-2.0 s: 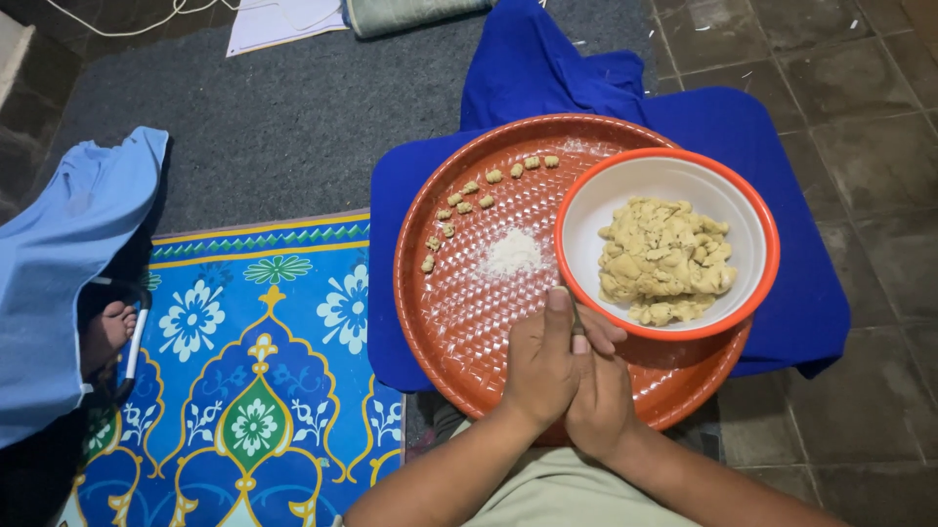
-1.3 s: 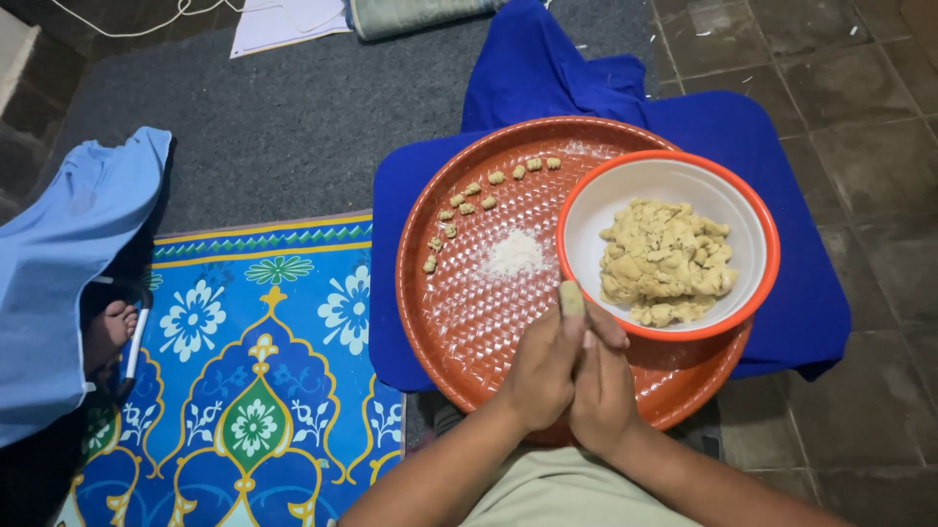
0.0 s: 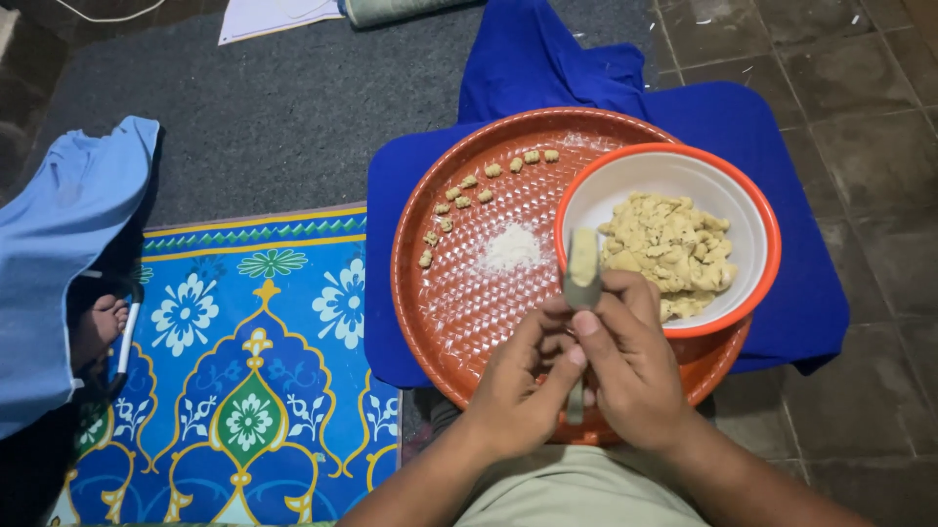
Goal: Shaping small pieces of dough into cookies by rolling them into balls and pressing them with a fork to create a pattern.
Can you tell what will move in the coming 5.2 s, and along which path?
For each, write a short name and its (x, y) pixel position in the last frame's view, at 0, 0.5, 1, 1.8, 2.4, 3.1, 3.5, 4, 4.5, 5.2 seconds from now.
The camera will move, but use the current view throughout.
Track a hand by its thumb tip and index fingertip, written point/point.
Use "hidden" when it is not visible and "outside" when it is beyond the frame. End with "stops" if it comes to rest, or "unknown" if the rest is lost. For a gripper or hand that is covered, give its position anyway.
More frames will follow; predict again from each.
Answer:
metal fork: (580, 310) (549, 303) (546, 298) (572, 309) (575, 313) (572, 314) (469, 308) (346, 309) (360, 311) (373, 311)
small dough piece: (583, 256) (559, 243) (557, 237) (596, 238) (603, 230) (611, 220) (546, 200) (443, 259) (428, 282) (428, 284)
left hand: (577, 359)/(583, 312) (550, 333)/(562, 300) (547, 330)/(558, 291) (566, 340)/(585, 304) (571, 341)/(593, 311) (565, 345)/(585, 304) (471, 339)/(478, 298) (353, 328)/(363, 295) (362, 327)/(373, 298) (376, 329)/(385, 298)
right hand: (581, 324)/(550, 308) (573, 319)/(579, 258) (563, 317)/(539, 271) (617, 287)/(582, 249) (623, 278)/(594, 234) (629, 234)/(608, 205) (559, 203)/(538, 184) (448, 270)/(437, 253) (432, 291)/(427, 274) (445, 301)/(432, 274)

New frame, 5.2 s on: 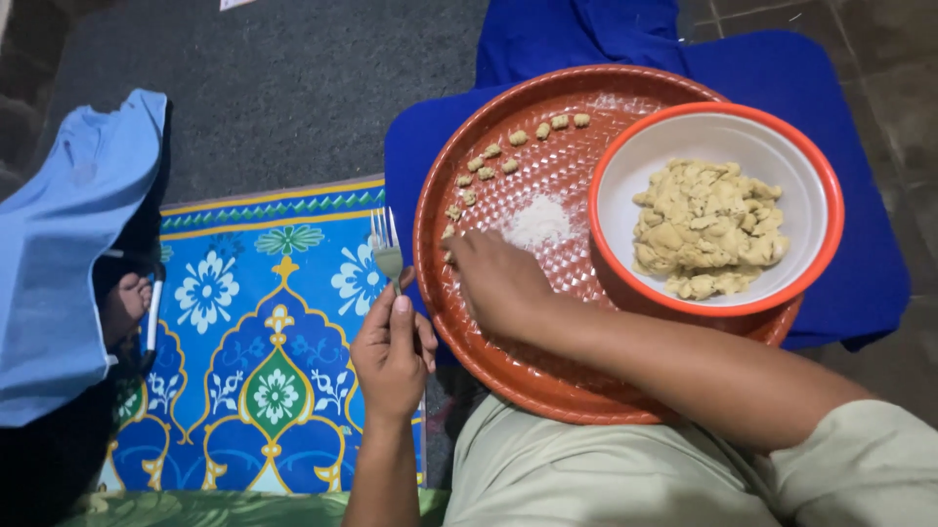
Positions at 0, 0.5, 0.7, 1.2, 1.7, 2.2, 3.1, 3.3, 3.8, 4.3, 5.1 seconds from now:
metal fork: (396, 285) (514, 279) (537, 279) (545, 279) (556, 286) (563, 285) (560, 257) (564, 255) (577, 260) (582, 266) (586, 281)
left hand: (400, 305)/(407, 273) (512, 303)/(529, 275) (534, 297)/(556, 274) (542, 300)/(564, 277) (553, 305)/(574, 283) (558, 304)/(582, 282) (558, 278)/(581, 253) (560, 275)/(586, 248) (573, 283)/(591, 248) (578, 283)/(599, 257) (590, 294)/(602, 283)
right hand: (468, 275)/(454, 247) (689, 162)/(676, 140) (727, 199)/(701, 192) (728, 211)/(711, 190) (714, 197)/(725, 169) (687, 207)/(703, 199) (709, 217)/(707, 209) (711, 221)/(704, 208) (717, 229)/(710, 222) (676, 197)/(663, 184) (598, 216)/(616, 188)

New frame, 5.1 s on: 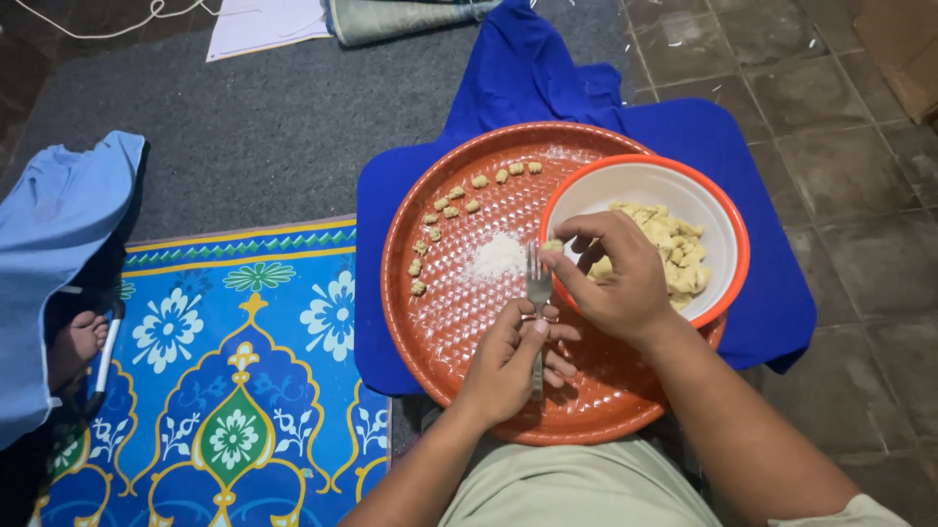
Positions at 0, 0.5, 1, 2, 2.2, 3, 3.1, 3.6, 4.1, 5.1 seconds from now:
metal fork: (538, 312) (539, 309) (540, 302) (539, 300) (542, 300) (549, 309) (553, 307) (564, 320) (560, 321) (529, 300)
small dough piece: (553, 247) (547, 256) (545, 264) (541, 280) (546, 278) (552, 291) (556, 296) (568, 299) (562, 305) (530, 286)
left hand: (541, 323)/(552, 314) (536, 319)/(554, 312) (534, 305)/(547, 289) (540, 305)/(570, 300) (544, 314)/(563, 295) (536, 293)/(569, 312) (548, 296)/(575, 321) (561, 308)/(579, 336) (566, 313)/(576, 345) (531, 307)/(554, 325)
right hand: (543, 250)/(558, 227) (543, 255)/(551, 241) (542, 263)/(543, 253) (545, 283)/(544, 279) (559, 294)/(558, 279) (570, 280)/(552, 276) (579, 279)/(557, 285) (583, 284)/(561, 276) (573, 288)/(568, 288) (612, 497)/(661, 495)

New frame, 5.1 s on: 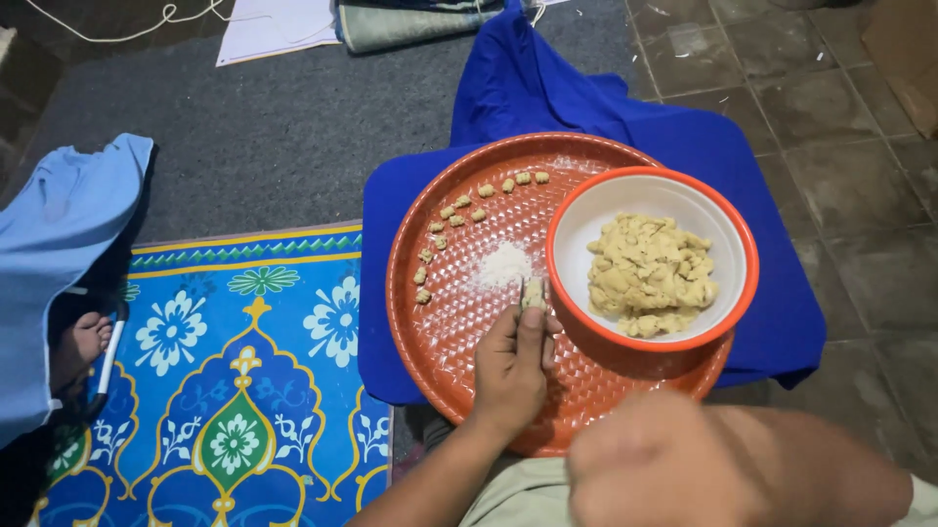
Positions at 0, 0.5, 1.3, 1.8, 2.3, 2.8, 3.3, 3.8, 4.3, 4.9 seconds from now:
metal fork: (532, 307) (498, 299) (548, 330) (540, 328) (532, 326) (533, 338) (529, 353) (533, 350) (537, 352) (554, 355)
small dough piece: (533, 293) (497, 281) (549, 307) (539, 301) (530, 296) (528, 314) (518, 307) (521, 305) (524, 299) (548, 303)
left hand: (534, 315)/(557, 333) (498, 306)/(526, 316) (540, 332)/(565, 353) (548, 332)/(562, 361) (508, 315)/(547, 349) (521, 333)/(549, 306) (529, 322)/(528, 332) (529, 319)/(528, 343) (526, 308)/(527, 326) (548, 320)/(551, 321)
right hand: (615, 510)/(665, 510) (817, 331)/(848, 372) (559, 318)/(537, 318) (557, 309)/(543, 319) (547, 326)/(548, 295) (542, 336)/(549, 317) (533, 328)/(532, 321) (532, 325)/(537, 326) (587, 326)/(588, 328) (568, 331)/(558, 306)

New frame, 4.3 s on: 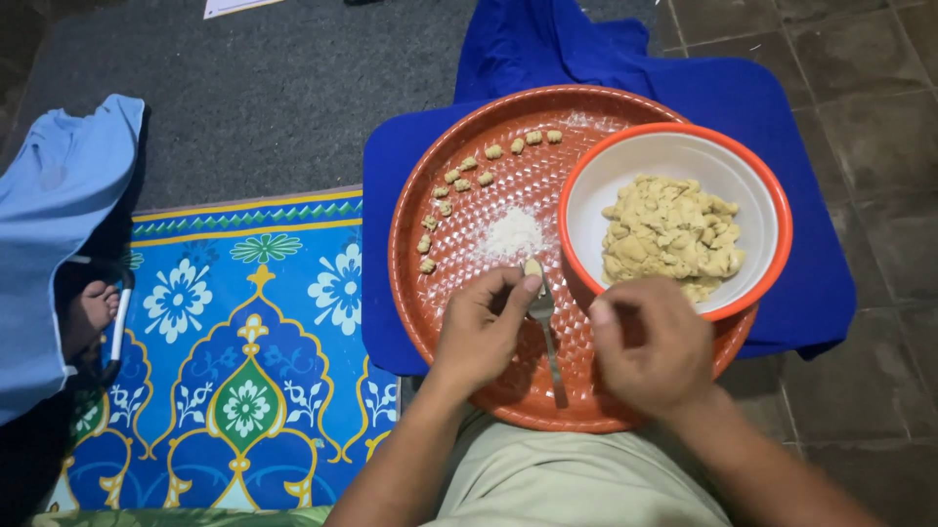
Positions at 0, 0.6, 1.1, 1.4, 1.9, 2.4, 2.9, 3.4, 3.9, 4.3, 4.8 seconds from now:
metal fork: (547, 326) (565, 330) (573, 327) (571, 328) (569, 331) (572, 321) (569, 323) (566, 325) (564, 327) (561, 323) (559, 319)
small dough piece: (533, 271) (559, 275) (563, 286) (562, 287) (561, 284) (564, 286) (578, 288) (566, 294) (562, 288) (561, 286) (564, 295)
left hand: (535, 280)/(536, 299) (558, 293)/(562, 293) (547, 293)/(570, 297) (555, 309)/(569, 296) (557, 309)/(572, 309) (563, 307)/(576, 295) (568, 299)/(573, 290) (561, 290)/(559, 289) (552, 277)/(558, 298) (559, 287)/(574, 270) (559, 283)/(572, 278)
right hand: (601, 300)/(602, 302) (580, 305)/(570, 279) (572, 315)/(570, 271) (574, 325)/(567, 275) (571, 329)/(564, 276) (573, 330)/(573, 263) (586, 310)/(556, 277) (572, 307)/(546, 337) (572, 289)/(572, 361) (572, 289)/(575, 364) (575, 299)/(562, 351)

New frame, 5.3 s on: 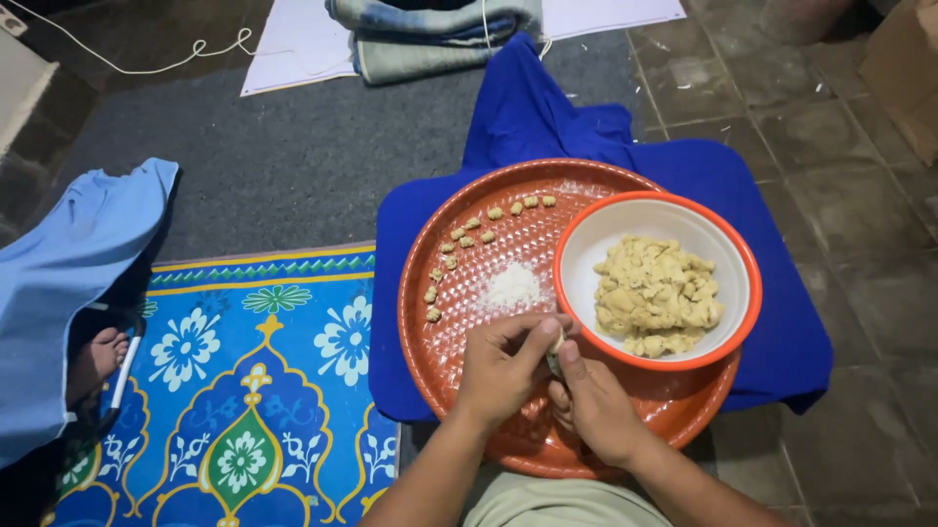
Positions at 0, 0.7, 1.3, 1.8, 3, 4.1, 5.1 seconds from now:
small dough piece: (557, 344) (563, 340) (566, 345) (553, 344) (556, 363) (554, 355) (559, 337)
left hand: (554, 330)/(566, 322) (558, 342)/(587, 327) (562, 348)/(591, 339) (542, 339)/(575, 328) (551, 345)/(572, 342) (553, 373)/(565, 387) (565, 354)/(582, 387)
right hand: (574, 341)/(572, 409) (583, 347)/(560, 385) (580, 355)/(562, 412) (577, 338)/(563, 413) (581, 357)/(545, 405) (585, 354)/(543, 363) (575, 342)/(575, 389)

